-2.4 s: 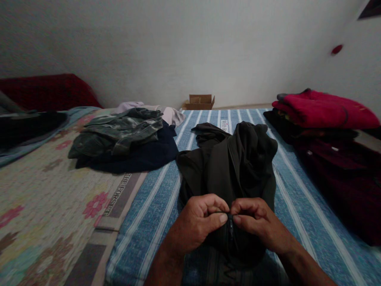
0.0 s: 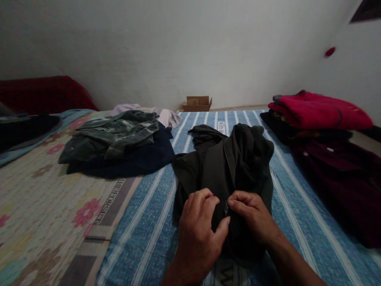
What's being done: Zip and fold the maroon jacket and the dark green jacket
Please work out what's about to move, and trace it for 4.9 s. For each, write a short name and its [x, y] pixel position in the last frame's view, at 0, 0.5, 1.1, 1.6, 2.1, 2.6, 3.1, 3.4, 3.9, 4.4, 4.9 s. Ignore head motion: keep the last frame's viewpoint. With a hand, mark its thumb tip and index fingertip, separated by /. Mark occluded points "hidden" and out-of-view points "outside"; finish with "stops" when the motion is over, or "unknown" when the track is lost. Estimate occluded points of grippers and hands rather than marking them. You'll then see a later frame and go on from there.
dark green jacket: [226, 183] [226, 181] [225, 168] [224, 173] [222, 176] [221, 178] [220, 178] [221, 178] [221, 179] [222, 179] [222, 183]
left hand: [222, 216]/[222, 206] [218, 223]/[220, 219] [194, 190]/[202, 183] [202, 203]/[206, 194] [219, 212]/[219, 210] [216, 222]/[214, 232] [219, 224]/[216, 232] [220, 231]/[215, 237] [224, 245]/[222, 243] [221, 242]/[221, 255] [216, 249]/[214, 262]
right hand: [229, 202]/[232, 213] [228, 198]/[231, 211] [243, 183]/[238, 190] [231, 186]/[230, 192] [225, 201]/[222, 202] [221, 213]/[218, 218] [222, 219]/[217, 221] [223, 224]/[219, 229] [227, 237]/[230, 246] [231, 242]/[229, 252] [236, 223]/[241, 238]

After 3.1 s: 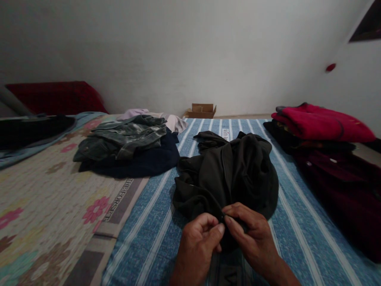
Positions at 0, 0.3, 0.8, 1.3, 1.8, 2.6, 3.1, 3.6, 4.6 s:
dark green jacket: [227, 181] [227, 181] [227, 182] [228, 183] [228, 186] [229, 188] [223, 173] [217, 160] [212, 172]
left hand: [225, 225]/[222, 233] [227, 231]/[221, 238] [230, 246]/[227, 245] [226, 243]/[227, 256] [221, 250]/[219, 264] [217, 236]/[216, 251] [200, 187]/[200, 195] [185, 156]/[184, 163] [162, 157]/[161, 161]
right hand: [228, 220]/[223, 222] [230, 225]/[225, 229] [232, 239]/[236, 248] [236, 245]/[235, 255] [242, 224]/[247, 239] [221, 206]/[230, 213] [211, 129]/[219, 141] [200, 85]/[199, 102] [254, 191]/[248, 188]

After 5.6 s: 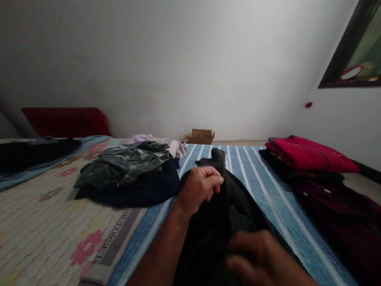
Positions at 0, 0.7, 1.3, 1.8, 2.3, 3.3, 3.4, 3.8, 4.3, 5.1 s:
dark green jacket: [226, 221] [236, 228] [240, 221] [239, 228] [238, 235] [247, 223] [247, 223] [240, 210] [240, 221] [243, 220]
left hand: [222, 180]/[221, 185] [228, 213]/[230, 225] [210, 254]/[208, 272] unknown
right hand: [236, 226]/[238, 239] [231, 166]/[235, 169] [260, 123]/[263, 126] [250, 154]/[252, 148] [241, 223]/[233, 229] [260, 160]/[248, 158] [260, 164]/[249, 156] [247, 249]/[230, 235] [250, 217]/[243, 214] [254, 213]/[254, 201]

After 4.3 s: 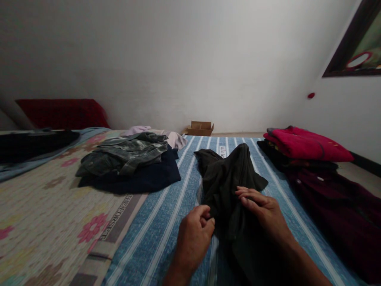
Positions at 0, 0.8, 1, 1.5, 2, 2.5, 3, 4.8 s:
dark green jacket: [233, 205] [236, 204] [236, 204] [236, 205] [235, 206] [235, 204] [237, 200] [218, 198]
left hand: [215, 220]/[216, 211] [238, 225]/[245, 231] [235, 224]/[238, 238] [237, 235]/[242, 238] [236, 234]/[242, 243] [235, 216]/[235, 223] [238, 206]/[243, 208] [170, 185]/[168, 198]
right hand: [242, 200]/[236, 198] [247, 198]/[247, 187] [247, 197]/[248, 190] [245, 199]/[246, 194] [242, 196]/[244, 192] [248, 220]/[249, 200] [259, 239]/[245, 227] [245, 233]/[240, 212]

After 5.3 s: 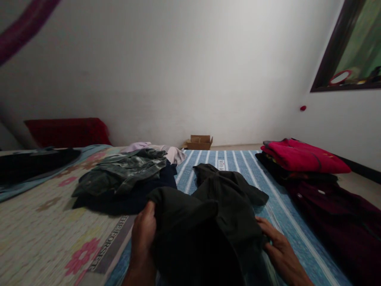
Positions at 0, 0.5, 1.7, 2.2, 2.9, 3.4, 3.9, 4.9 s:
dark green jacket: [213, 221] [211, 222] [219, 233] [223, 233] [224, 226] [226, 228] [225, 224] [224, 222]
right hand: [254, 238]/[243, 226] [220, 238]/[218, 207] [215, 202]/[217, 205] [217, 196]/[216, 195] [245, 259]/[239, 226] [256, 277]/[248, 237] [255, 257]/[252, 224] [261, 273]/[256, 245]

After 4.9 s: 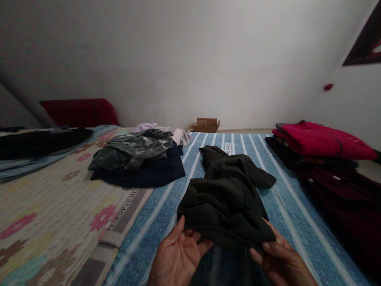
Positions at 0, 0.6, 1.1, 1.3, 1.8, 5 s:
dark green jacket: [227, 199] [226, 197] [226, 203] [225, 203] [232, 198] [220, 151]
left hand: [188, 217]/[192, 205] [193, 216]/[205, 201] [200, 235]/[203, 221] [208, 234]/[212, 221] [193, 206]/[195, 180] [180, 134]/[178, 132]
right hand: [262, 245]/[258, 221] [255, 221]/[254, 199] [260, 239]/[256, 219] [256, 262]/[251, 259] [279, 217]/[273, 231] unknown

